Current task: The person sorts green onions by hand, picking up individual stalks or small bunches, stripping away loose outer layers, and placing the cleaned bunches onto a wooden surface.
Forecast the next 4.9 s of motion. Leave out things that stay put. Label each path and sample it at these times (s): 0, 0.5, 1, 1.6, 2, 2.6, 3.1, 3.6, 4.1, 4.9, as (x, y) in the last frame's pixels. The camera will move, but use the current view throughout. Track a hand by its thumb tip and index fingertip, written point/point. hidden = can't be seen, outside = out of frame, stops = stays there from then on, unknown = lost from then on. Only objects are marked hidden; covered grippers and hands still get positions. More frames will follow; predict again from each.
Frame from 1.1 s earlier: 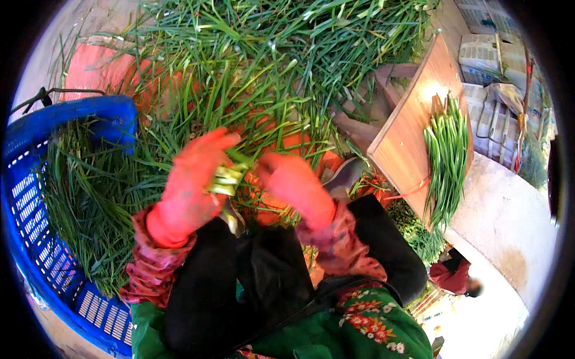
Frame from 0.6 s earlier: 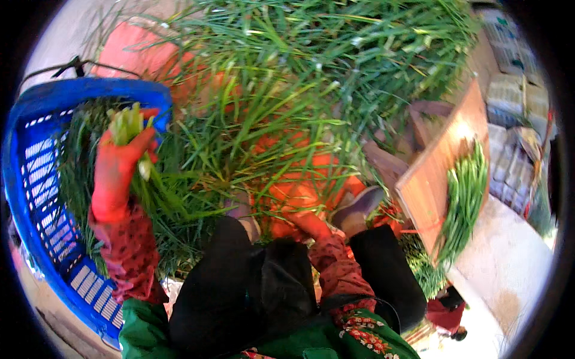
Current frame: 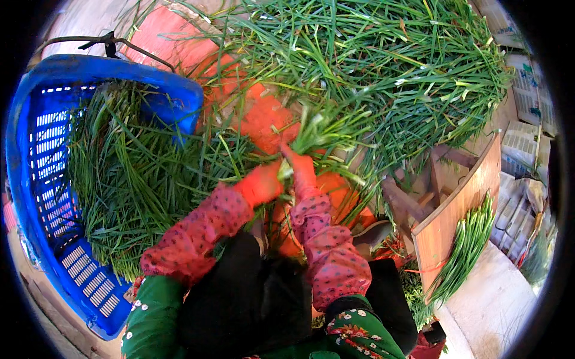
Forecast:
small bunch of green onions: (282, 171) (184, 218) outside outside outside hidden hidden (467, 346) (472, 235) (464, 270)
handful of loose green onion leaves: (323, 136) (375, 4) hidden hidden hidden hidden hidden hidden hidden hidden
left hand: (283, 185)/(287, 161) (203, 192)/(206, 182) outside/(418, 302) unknown
right hand: (286, 144)/(286, 150) (493, 14)/(468, 4) (257, 303)/(261, 256) (274, 355)/(286, 345) outside (325, 343)/(337, 321) unknown

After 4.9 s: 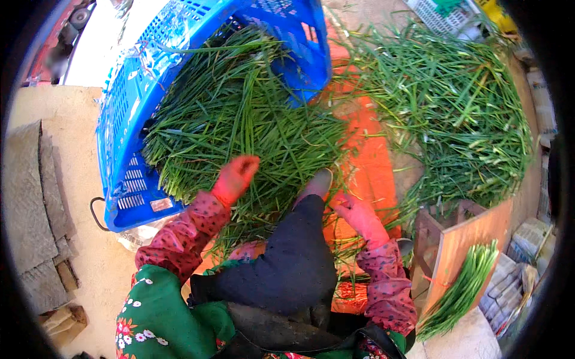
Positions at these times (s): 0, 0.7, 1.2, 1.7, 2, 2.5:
large bundle of untrimmed green onions: (205, 103) (233, 82) (240, 81) (254, 89) (259, 95) (279, 115)
left hand: (251, 161)/(251, 154) (235, 56)/(228, 52) (265, 116)/(257, 91) (236, 46)/(227, 45) (250, 48)/(248, 50) (297, 79)/(294, 81)
right hand: (334, 208)/(337, 197) (296, 137)/(296, 132) (311, 112)/(292, 109) (304, 107)/(288, 103) (311, 108)/(297, 103) (329, 138)/(314, 124)

